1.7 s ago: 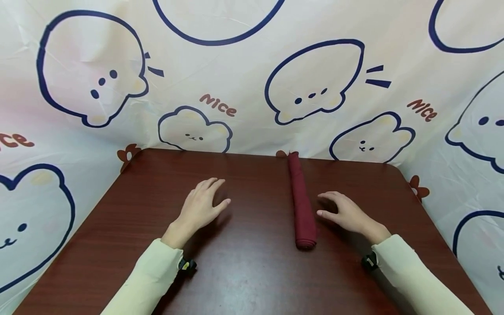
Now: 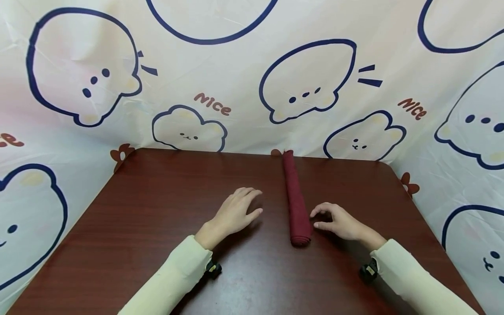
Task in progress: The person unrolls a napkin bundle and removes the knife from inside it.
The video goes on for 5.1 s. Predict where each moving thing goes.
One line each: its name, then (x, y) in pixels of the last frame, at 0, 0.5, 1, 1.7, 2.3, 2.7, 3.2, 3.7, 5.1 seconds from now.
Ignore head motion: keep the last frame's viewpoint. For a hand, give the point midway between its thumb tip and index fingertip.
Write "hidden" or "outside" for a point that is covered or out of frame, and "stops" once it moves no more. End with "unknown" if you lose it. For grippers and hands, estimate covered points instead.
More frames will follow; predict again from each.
dark red cloth napkin: (295, 200) (295, 200) (294, 190) (292, 193) (290, 194) (290, 202) (283, 202) stops
left hand: (257, 201) (270, 204) (299, 211) (304, 222) (296, 223) (290, 221) (277, 220) (272, 217) (283, 218)

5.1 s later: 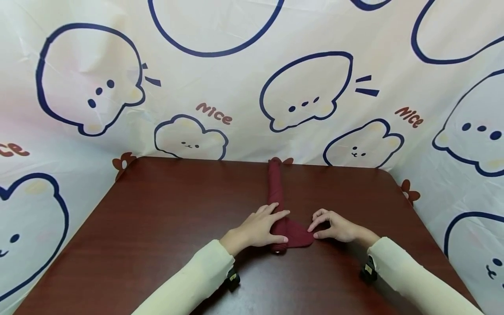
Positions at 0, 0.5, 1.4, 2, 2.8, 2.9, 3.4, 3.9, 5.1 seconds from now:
dark red cloth napkin: (280, 208) (278, 208) (274, 217) (269, 216) stops
left hand: (284, 225) (280, 228) (269, 224) (256, 226) (269, 221) (269, 222) (264, 225) (260, 224) (256, 225)

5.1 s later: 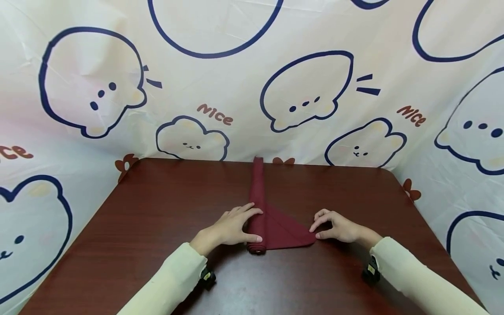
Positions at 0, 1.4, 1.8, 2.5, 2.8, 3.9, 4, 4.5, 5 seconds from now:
left hand: (257, 225) (257, 221) (266, 222) (264, 226) (261, 226) (240, 222) (241, 220) (253, 224) (251, 228)

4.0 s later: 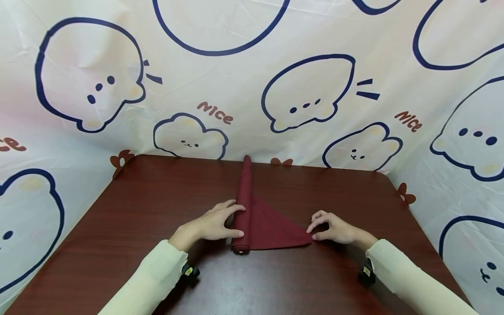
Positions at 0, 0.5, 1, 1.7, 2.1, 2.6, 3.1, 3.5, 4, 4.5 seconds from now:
left hand: (239, 220) (252, 224) (249, 228) (240, 226) (234, 225) (225, 225) (223, 225) (223, 224) (226, 224) (236, 224)

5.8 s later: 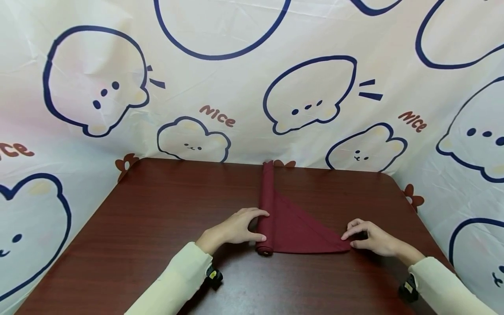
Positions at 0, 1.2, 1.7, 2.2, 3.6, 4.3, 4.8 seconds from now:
dark red cloth napkin: (289, 222) (291, 222) (289, 222) (284, 221) (281, 219) stops
left hand: (262, 226) (276, 222) (271, 229) (262, 227) (251, 223) (243, 223) (247, 221)

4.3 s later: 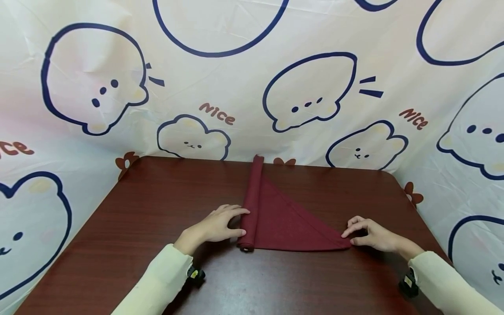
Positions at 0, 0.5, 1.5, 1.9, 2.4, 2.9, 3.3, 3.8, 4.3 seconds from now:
left hand: (242, 222) (246, 219) (254, 223) (250, 224) (243, 219) (234, 218) (230, 219) stops

